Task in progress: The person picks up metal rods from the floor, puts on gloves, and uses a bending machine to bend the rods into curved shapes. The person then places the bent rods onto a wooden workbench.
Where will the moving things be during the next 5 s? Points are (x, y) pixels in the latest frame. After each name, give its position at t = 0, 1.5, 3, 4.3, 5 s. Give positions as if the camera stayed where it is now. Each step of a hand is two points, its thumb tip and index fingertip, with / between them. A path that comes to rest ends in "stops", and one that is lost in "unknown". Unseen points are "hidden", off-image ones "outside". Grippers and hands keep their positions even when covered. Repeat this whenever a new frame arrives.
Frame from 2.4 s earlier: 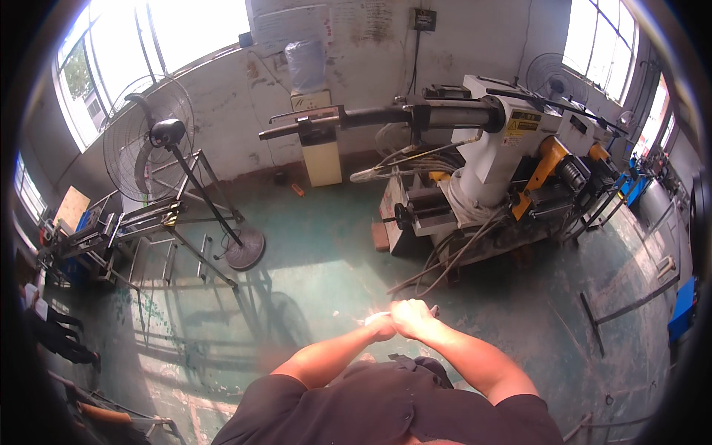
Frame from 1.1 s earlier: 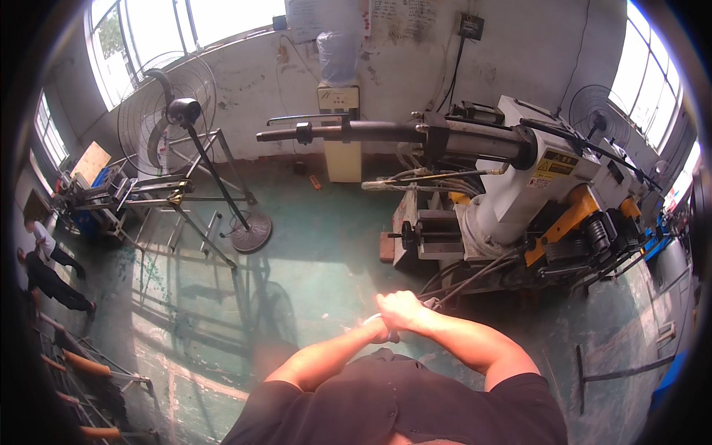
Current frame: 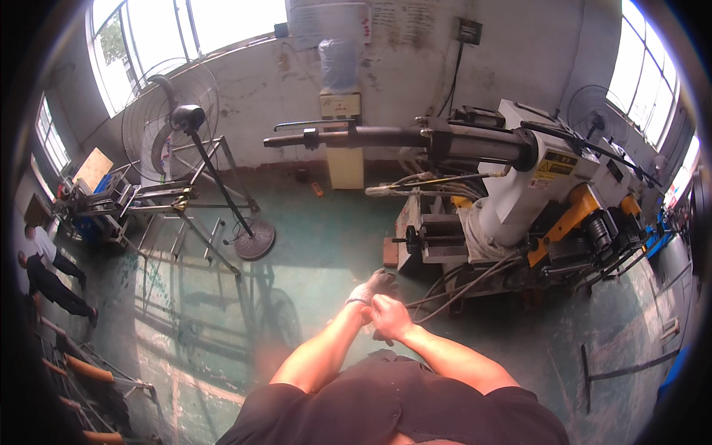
left hand: (381, 292)/(392, 277) (392, 292)/(395, 288) (380, 327)/(378, 323) (385, 313)/(385, 317) (362, 267)/(371, 268)
right hand: (364, 308)/(376, 308) (379, 301)/(380, 289) (354, 318)/(361, 315) (348, 326)/(356, 322) (364, 312)/(373, 310)

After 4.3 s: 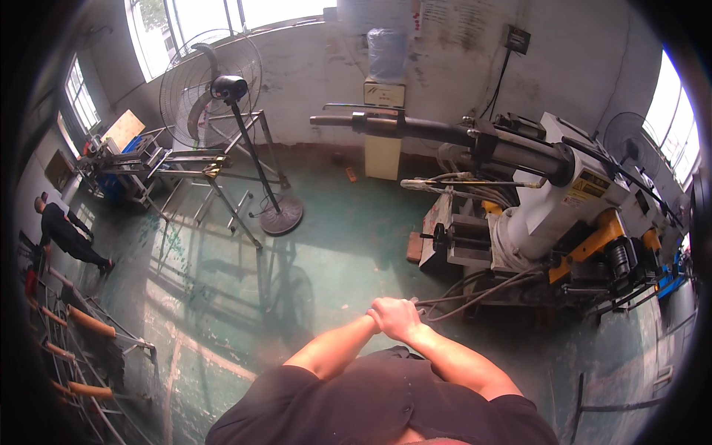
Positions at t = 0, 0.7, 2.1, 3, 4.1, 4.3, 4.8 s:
left hand: (405, 305)/(404, 310) (391, 257)/(399, 259) (377, 283)/(392, 288) (403, 296)/(402, 318) (374, 296)/(376, 293) (381, 291)/(382, 294) (393, 296)/(382, 308)
right hand: (369, 312)/(378, 309) (388, 301)/(397, 300) (393, 277)/(394, 266) (399, 297)/(402, 294) (397, 306)/(398, 294) (396, 299)/(398, 294) (398, 289)/(400, 283)

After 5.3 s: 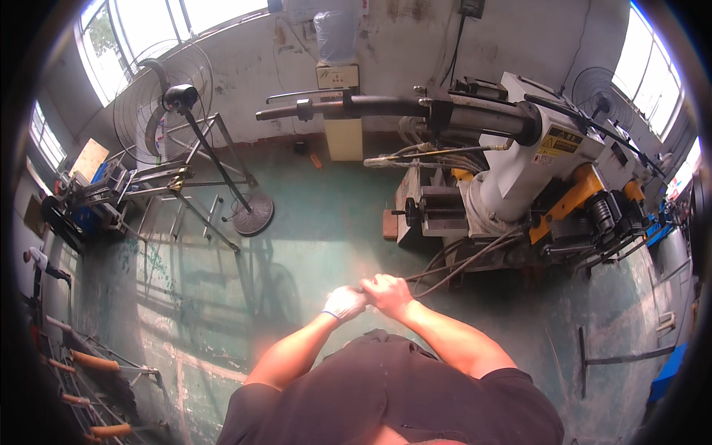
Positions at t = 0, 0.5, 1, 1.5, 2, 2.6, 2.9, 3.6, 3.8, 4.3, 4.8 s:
left hand: (365, 306)/(360, 305) (376, 294)/(369, 300) (390, 278)/(386, 280) (398, 281)/(392, 281) (400, 284)/(392, 285) (401, 294)/(398, 294) (416, 294)/(409, 293) (400, 296)/(392, 298) (377, 305)/(373, 305) (282, 359)/(285, 356) (202, 385)/(198, 389)
right hand: (369, 290)/(366, 287) (387, 280)/(383, 281) (379, 248)/(365, 244) (396, 232)/(374, 227) (390, 241)/(380, 241) (387, 239)/(381, 251) (403, 235)/(394, 239) (375, 238)/(355, 250) (362, 235)/(339, 244) (255, 264)/(237, 264) (185, 344)/(182, 348)

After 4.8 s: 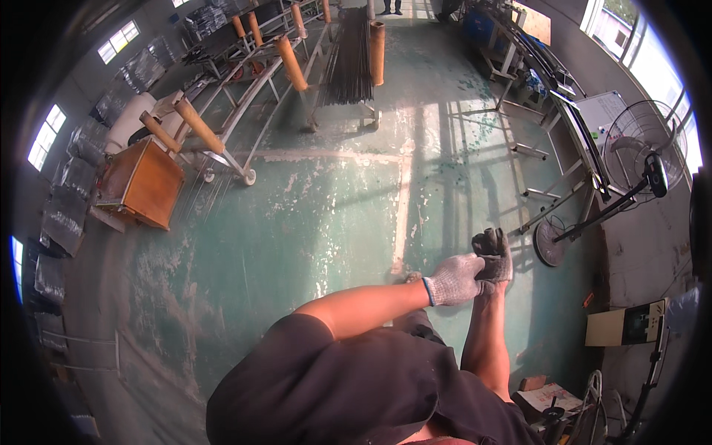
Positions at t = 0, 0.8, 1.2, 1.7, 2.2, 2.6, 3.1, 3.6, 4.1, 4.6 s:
left hand: (488, 285)/(477, 272) (379, 129)/(377, 132) (340, 94)/(341, 94) (327, 88)/(328, 88) (302, 110)/(305, 113) (313, 90)/(316, 92) (311, 114)/(312, 117) (312, 98)/(313, 102) (312, 108)/(314, 112) (313, 105)/(314, 109)
right hand: (501, 238)/(494, 230) (387, 78)/(392, 76) (343, 77)/(357, 77) (334, 90)/(334, 99) (351, 105)/(361, 106) (350, 108)/(356, 113) (353, 106)/(362, 114) (359, 110)/(365, 116) (352, 104)/(357, 105) (344, 112)/(350, 115)

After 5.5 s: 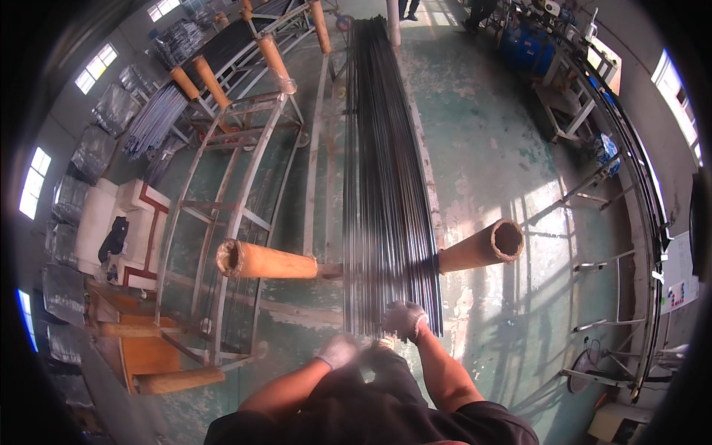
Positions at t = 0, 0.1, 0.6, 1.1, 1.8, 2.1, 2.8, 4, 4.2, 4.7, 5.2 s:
pair of long thin dark metal rods: hidden hidden (404, 245) (393, 314) outside outside hidden outside outside outside hidden
left hand: (351, 347)/(355, 348) (353, 344)/(357, 345) (382, 316)/(383, 318) (409, 328)/(413, 332) (501, 433)/(507, 431) outside unknown
right hand: (394, 306)/(388, 309) (397, 306)/(391, 310) (421, 384)/(409, 395) outside outside outside unknown

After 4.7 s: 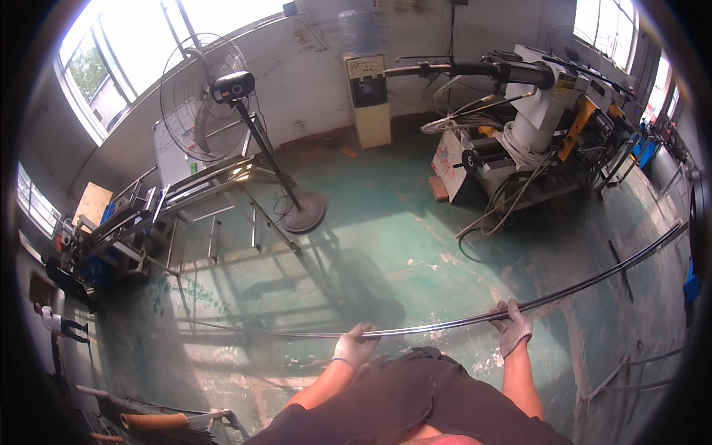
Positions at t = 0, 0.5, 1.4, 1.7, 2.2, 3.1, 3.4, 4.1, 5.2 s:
pair of long thin dark metal rods: (434, 327) (515, 283) (589, 186) (596, 167) (595, 150) (580, 140) (582, 139) (537, 132) (537, 132)
left hand: (371, 333)/(369, 327) (423, 300)/(414, 288) (560, 180)/(553, 176) (571, 156)/(571, 157) (578, 144)/(579, 145) (586, 139)/(584, 137) (595, 156)/(591, 157) (593, 236)/(588, 237) outside
right hand: (514, 301)/(511, 301) (567, 265)/(562, 267) (609, 182)/(604, 183) (621, 163)/(616, 163) (614, 142)/(609, 143) (594, 131)/(589, 138) (598, 131)/(592, 130) (578, 176)/(571, 179) outside

